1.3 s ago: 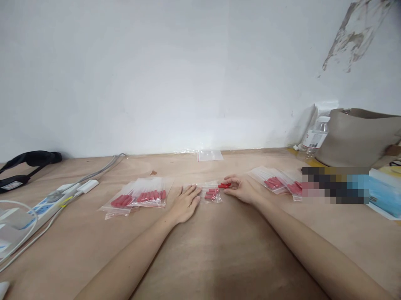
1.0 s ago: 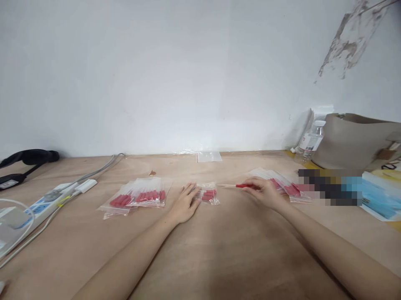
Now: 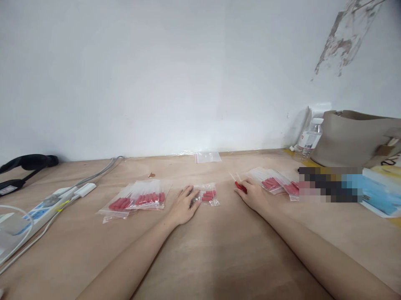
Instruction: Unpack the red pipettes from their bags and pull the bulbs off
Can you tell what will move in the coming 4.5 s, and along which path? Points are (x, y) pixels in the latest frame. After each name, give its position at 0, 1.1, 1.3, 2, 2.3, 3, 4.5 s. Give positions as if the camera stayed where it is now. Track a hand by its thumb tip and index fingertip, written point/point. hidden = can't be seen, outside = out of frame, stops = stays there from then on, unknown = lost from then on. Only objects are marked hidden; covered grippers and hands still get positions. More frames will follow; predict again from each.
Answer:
clear zip bag: (205, 194) (204, 196) (204, 196) (203, 196) (202, 197) (196, 193) (201, 193)
bunch of red-bulb pipettes: (208, 196) (208, 196) (210, 196) (218, 191) (223, 187) (232, 182) (217, 190)
right hand: (238, 188)/(238, 187) (209, 206)/(208, 198) (213, 202)/(210, 194) (215, 197)/(217, 195) (221, 190)/(220, 188) (232, 188)/(228, 185) (250, 181)/(247, 177)

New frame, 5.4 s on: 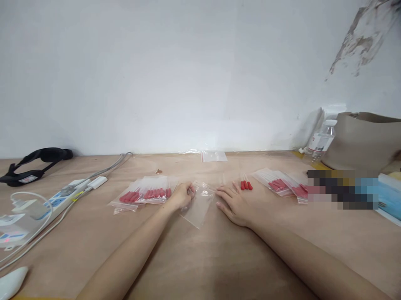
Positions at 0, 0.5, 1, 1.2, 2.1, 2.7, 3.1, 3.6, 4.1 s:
clear zip bag: (199, 204) (168, 182) (171, 183) stops
clear zip bag: hidden hidden (140, 178) (152, 158) (206, 187) (206, 188) (205, 188) (203, 195) (209, 209)
left hand: (191, 193)/(192, 191) (161, 191)/(162, 179) (132, 176)/(129, 176) (145, 162)/(148, 156) (208, 202)/(210, 201) (209, 198)/(212, 201) (209, 201)/(209, 201) (200, 189)/(202, 192) (207, 211)/(213, 199)
right hand: (220, 203)/(214, 195) (220, 203)/(217, 199) (220, 203)/(217, 198) (220, 203)/(217, 197) (216, 197)/(216, 195) (215, 197)/(215, 199) (214, 198)/(211, 200) (209, 204)/(207, 205) (223, 203)/(221, 206)

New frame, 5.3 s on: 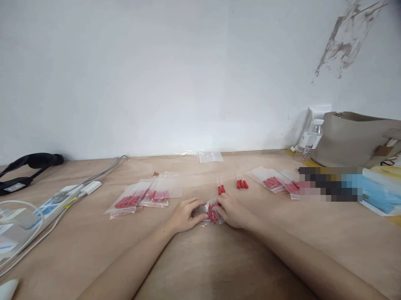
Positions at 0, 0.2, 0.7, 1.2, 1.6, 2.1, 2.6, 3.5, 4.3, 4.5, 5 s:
red-bulb pipette: hidden hidden (224, 202) (233, 192) (240, 172) (227, 185) stops
red-bulb pipette: hidden hidden hidden (234, 211) (234, 211) (234, 211) (248, 183) (233, 185) stops
bunch of red-bulb pipettes: hidden hidden (213, 214) (213, 214) (213, 214) (213, 214) (213, 214) (213, 209) (215, 201) (218, 199) (224, 196)
right hand: (216, 207)/(217, 210) (216, 209)/(219, 211) (228, 203)/(225, 200) (239, 191)/(237, 187) (242, 173)/(243, 170) (233, 194)/(234, 193) (252, 186)/(252, 187) (220, 217)/(215, 210) (215, 205)/(215, 201) (217, 200)/(217, 200) (225, 191)/(226, 193)

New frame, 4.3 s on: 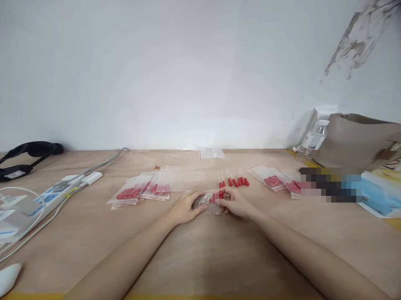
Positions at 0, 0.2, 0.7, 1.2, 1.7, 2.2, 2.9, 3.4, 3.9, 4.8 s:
clear zip bag: (209, 202) (209, 202) (210, 201) (210, 202) (211, 202) (211, 202) (212, 203) (199, 210) (169, 176) (165, 170)
bunch of red-bulb pipettes: (216, 197) (219, 195) (225, 192) (227, 189) (242, 169) (238, 179) stops
left hand: (206, 206)/(207, 193) (206, 207)/(208, 194) (207, 208)/(208, 195) (206, 207)/(208, 195) (206, 208)/(208, 196) (206, 208)/(208, 195) (205, 210)/(207, 194) (197, 201)/(194, 200) (158, 172)/(157, 168) (161, 198)/(162, 200)
right hand: (215, 201)/(216, 197) (218, 196)/(218, 195) (225, 187)/(227, 189) (230, 185)/(230, 184) (244, 172)/(240, 167) (235, 182)/(230, 179) (222, 193)/(219, 188) (218, 217)/(210, 214) (219, 210)/(213, 208) (219, 210)/(213, 209)

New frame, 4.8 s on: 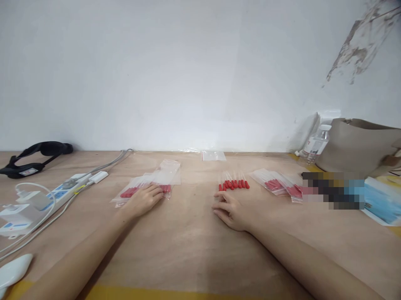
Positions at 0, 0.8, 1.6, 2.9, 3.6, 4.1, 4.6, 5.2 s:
clear zip bag: (160, 187) (194, 200) (196, 194) (203, 204) (202, 203) stops
bunch of red-bulb pipettes: hidden hidden hidden (207, 202) (208, 202) (214, 200) (226, 186) (242, 179)
left hand: (162, 197)/(164, 200) (211, 199)/(211, 204) (207, 203)/(208, 206) (198, 207)/(203, 192) (198, 209)/(200, 197) stops
right hand: (218, 212)/(213, 210) (215, 201)/(212, 202) (213, 202)/(214, 207) (218, 207)/(216, 209) (209, 211)/(208, 201) (213, 205)/(214, 199) (231, 190)/(231, 187) (239, 180)/(238, 177)

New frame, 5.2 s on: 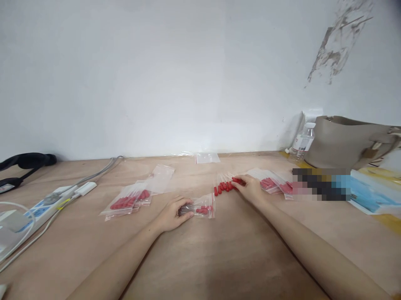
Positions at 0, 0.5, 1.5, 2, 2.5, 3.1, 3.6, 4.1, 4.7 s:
clear zip bag: (199, 207) (199, 206) (199, 208) (200, 209) (188, 205) (182, 208) (161, 182) stops
clear zip bag: hidden hidden (119, 203) (119, 203) (119, 203) (119, 203) (119, 203) (124, 200) (204, 216)
bunch of red-bulb pipettes: (202, 210) (202, 210) (204, 211) (212, 208) (244, 172) (245, 182) stops
left hand: (192, 213)/(195, 204) (193, 213)/(195, 204) (191, 210)/(199, 203) (192, 211)/(199, 201) (182, 200)/(175, 204) (173, 201)/(176, 200) (150, 179)/(151, 176) (127, 192)/(122, 186) (213, 223)/(221, 205)
right hand: (234, 182)/(233, 178) (231, 182)/(233, 182) (204, 218)/(208, 213) (213, 215)/(215, 211) (246, 172)/(244, 170) (241, 179)/(241, 180) (239, 182)/(241, 183) (241, 182)/(242, 182) (221, 218)/(217, 215)

